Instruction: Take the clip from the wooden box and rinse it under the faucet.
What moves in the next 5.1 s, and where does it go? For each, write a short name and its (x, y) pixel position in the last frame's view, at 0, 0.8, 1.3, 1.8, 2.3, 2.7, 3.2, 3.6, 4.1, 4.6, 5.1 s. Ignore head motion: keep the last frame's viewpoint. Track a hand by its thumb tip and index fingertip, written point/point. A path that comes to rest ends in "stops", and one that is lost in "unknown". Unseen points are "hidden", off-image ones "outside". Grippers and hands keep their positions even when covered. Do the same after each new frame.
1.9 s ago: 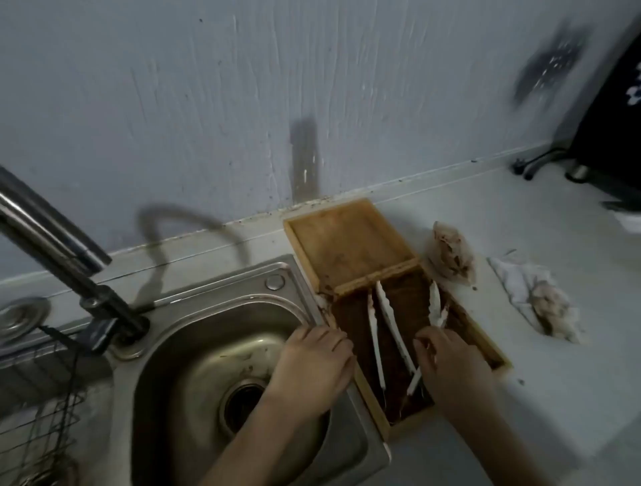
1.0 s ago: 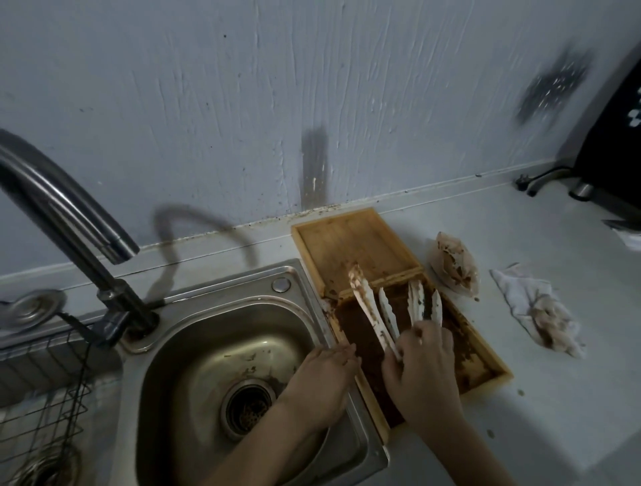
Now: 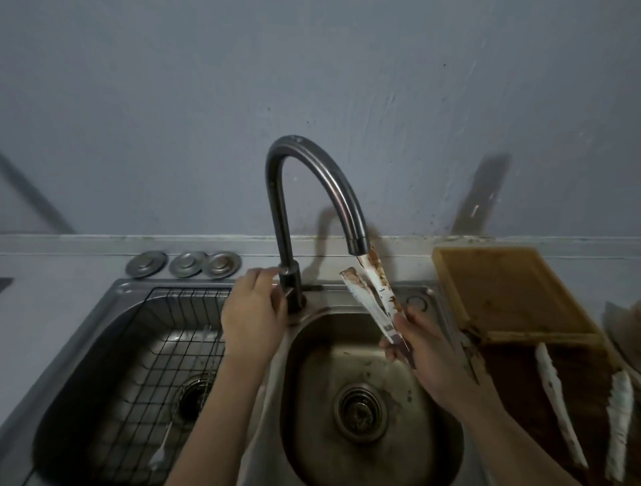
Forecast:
white tongs with metal loop: (379, 300) (349, 301) (353, 300) (351, 300) (328, 307) (344, 324) (339, 324) (345, 332) (353, 345) (352, 349) (368, 368)
metal faucet lever: (274, 284) (271, 293) (266, 294) (262, 293) (263, 300) stops
left hand: (281, 291)/(278, 273) (260, 279)/(267, 279) (258, 284)/(266, 279) (257, 287)/(265, 282) (345, 337)/(348, 324) (363, 358)/(369, 345) (357, 361)/(361, 345) (357, 340)/(365, 356) (352, 339)/(368, 357) (353, 341)/(359, 361) (376, 386)/(377, 347)
right hand: (392, 316)/(378, 321) (367, 319)/(355, 331) (368, 320)/(358, 330) (364, 322)/(358, 335) (346, 327)/(340, 344) (354, 322)/(357, 355) (355, 324)/(353, 337) (364, 332)/(363, 348) (367, 354)/(375, 345) (369, 363)/(374, 356) (382, 375)/(385, 369)

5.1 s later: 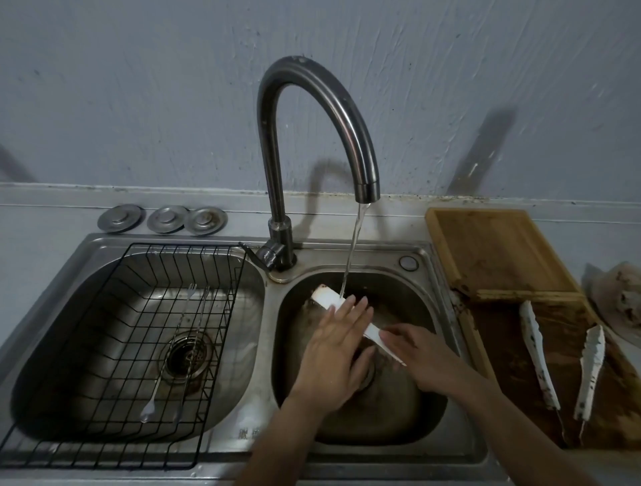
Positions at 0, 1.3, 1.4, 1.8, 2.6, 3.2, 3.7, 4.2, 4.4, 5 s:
white tongs with metal loop: (362, 324) (367, 307) (369, 306) (387, 308) (384, 298) (345, 261) (379, 290) (388, 312) (395, 314) (397, 316)
left hand: (370, 341)/(371, 304) (350, 319)/(336, 307) (343, 308)/(336, 306) (362, 307)/(353, 308) (326, 277)/(340, 295) (288, 257)/(291, 248) (338, 295)/(333, 270) (352, 321)/(348, 310) (356, 321)/(353, 312) (348, 317)/(352, 319)
right hand: (377, 331)/(378, 325) (367, 337)/(386, 286) (371, 338)/(393, 286) (385, 339)/(409, 284) (384, 340)/(409, 275) (337, 299)/(366, 274) (385, 320)/(404, 302) (402, 341)/(418, 321) (408, 348)/(426, 330) (411, 348)/(430, 325)

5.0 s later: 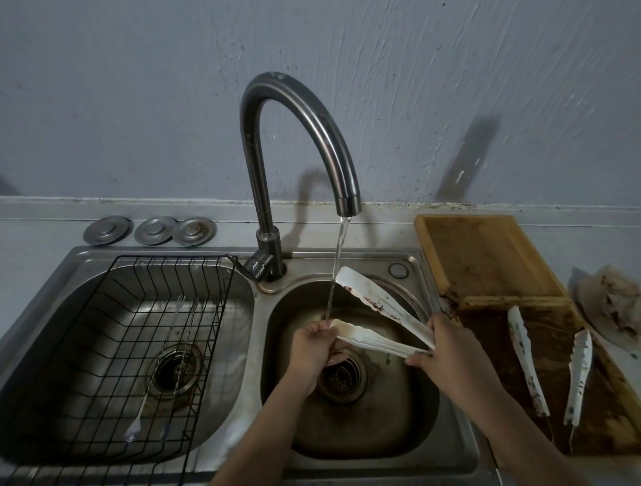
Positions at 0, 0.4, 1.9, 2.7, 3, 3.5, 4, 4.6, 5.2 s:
white tongs with metal loop: (386, 325) (385, 320) (356, 317) (344, 341) (349, 357) (362, 357) (354, 351) (355, 339) (337, 290)
left hand: (337, 327)/(342, 328) (332, 325)/(344, 321) (307, 321)/(312, 322) (346, 313)/(353, 330) (315, 302)/(319, 319) (316, 307)/(325, 326) (296, 296)/(311, 298) (305, 291)/(307, 280) (286, 304)/(273, 294)
right hand: (400, 357)/(418, 333) (402, 350)/(418, 329) (376, 335)/(389, 322) (356, 327)/(360, 328) (368, 341)/(373, 346) (371, 348)/(381, 349) (369, 346)/(377, 345) (380, 334)/(385, 335) (355, 307)/(352, 294)

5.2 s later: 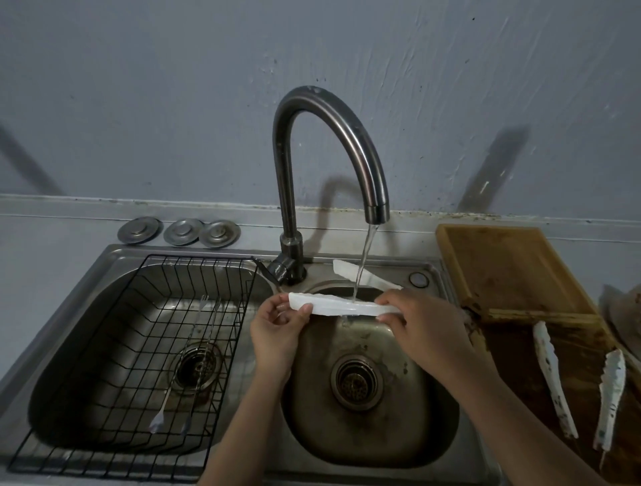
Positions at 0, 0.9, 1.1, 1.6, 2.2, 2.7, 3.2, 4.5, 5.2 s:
white tongs with metal loop: (359, 296) (391, 288) (381, 295) (397, 321) (389, 324) (390, 317) (366, 316) (350, 313) (364, 302)
left hand: (308, 308)/(295, 297) (349, 298)/(340, 288) (337, 302)/(326, 285) (359, 331)/(347, 306) (343, 328)/(354, 324) (347, 319)/(346, 294) (329, 289)/(337, 286) (322, 316)/(337, 316) (375, 276)/(377, 283)
right hand: (377, 313)/(374, 301) (401, 308)/(404, 313) (405, 337)/(386, 311) (415, 321)/(419, 314) (408, 329)/(426, 337) (407, 325)/(419, 338) (374, 327)/(384, 331) (353, 275)/(350, 279) (369, 292)/(371, 341)

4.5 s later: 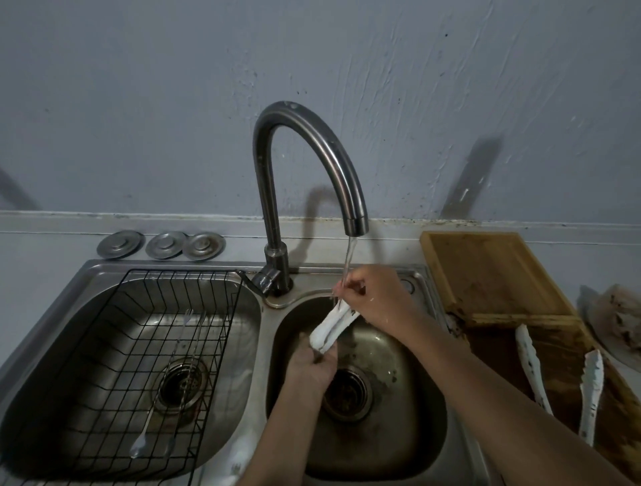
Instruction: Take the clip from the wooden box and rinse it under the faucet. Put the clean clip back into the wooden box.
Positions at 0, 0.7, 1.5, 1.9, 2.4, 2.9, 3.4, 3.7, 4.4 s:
white tongs with metal loop: (337, 323) (349, 312) (354, 340) (358, 350) (366, 319) (349, 375) (409, 325) (504, 287) (484, 267)
metal faucet lever: (250, 284) (250, 284) (250, 284) (248, 280) (251, 264) (251, 266) (251, 274) stops
left hand: (309, 327)/(324, 326) (360, 286)/(361, 292) (337, 303)/(352, 327) (257, 275)/(241, 283) (258, 276)/(242, 269) (257, 277)/(242, 270) (335, 320)/(302, 303) (423, 306)/(429, 293) (439, 303)/(455, 280)
right hand: (337, 285)/(335, 289) (354, 302)/(357, 351) (366, 330)/(363, 377) (366, 339)/(366, 383) (377, 322)/(371, 355) (356, 377)/(358, 371) (414, 340)/(409, 339) (497, 296)/(502, 305) (484, 277)/(490, 274)

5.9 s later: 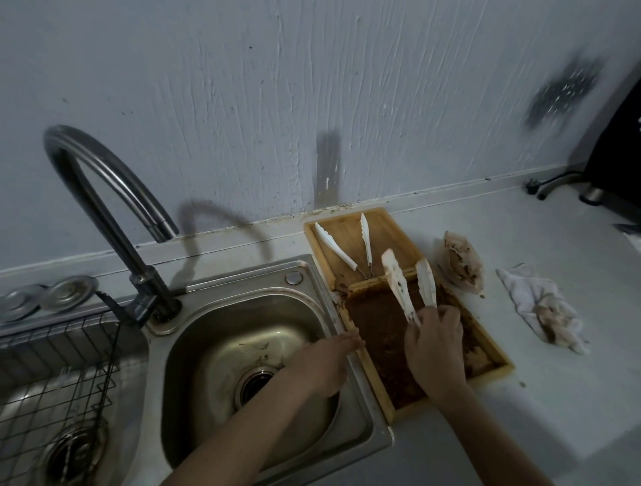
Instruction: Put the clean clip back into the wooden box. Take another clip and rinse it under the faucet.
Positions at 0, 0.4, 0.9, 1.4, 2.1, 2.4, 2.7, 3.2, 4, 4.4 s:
white tongs with metal loop: (416, 295) (330, 308) (236, 330) (227, 319) (222, 320) (222, 324) (211, 324) (201, 322) (214, 319) (237, 337)
metal faucet lever: (114, 308) (114, 308) (111, 306) (109, 308) (104, 317) stops
left hand: (337, 366)/(364, 337) (287, 333)/(291, 321) (117, 302)/(84, 296) (100, 295)/(106, 300) (93, 305)/(101, 312) (130, 313)/(121, 305) (224, 336)/(229, 323) (212, 331)/(215, 315) (234, 324)/(239, 333) (219, 320)/(237, 339)
right hand: (413, 319)/(418, 316) (336, 305)/(323, 314) (246, 321)/(237, 330) (236, 313)/(235, 319) (234, 312)/(233, 322) (225, 315)/(218, 327) (220, 318)/(203, 335) (211, 325)/(190, 338) (229, 315)/(229, 351) (248, 328)/(257, 358)

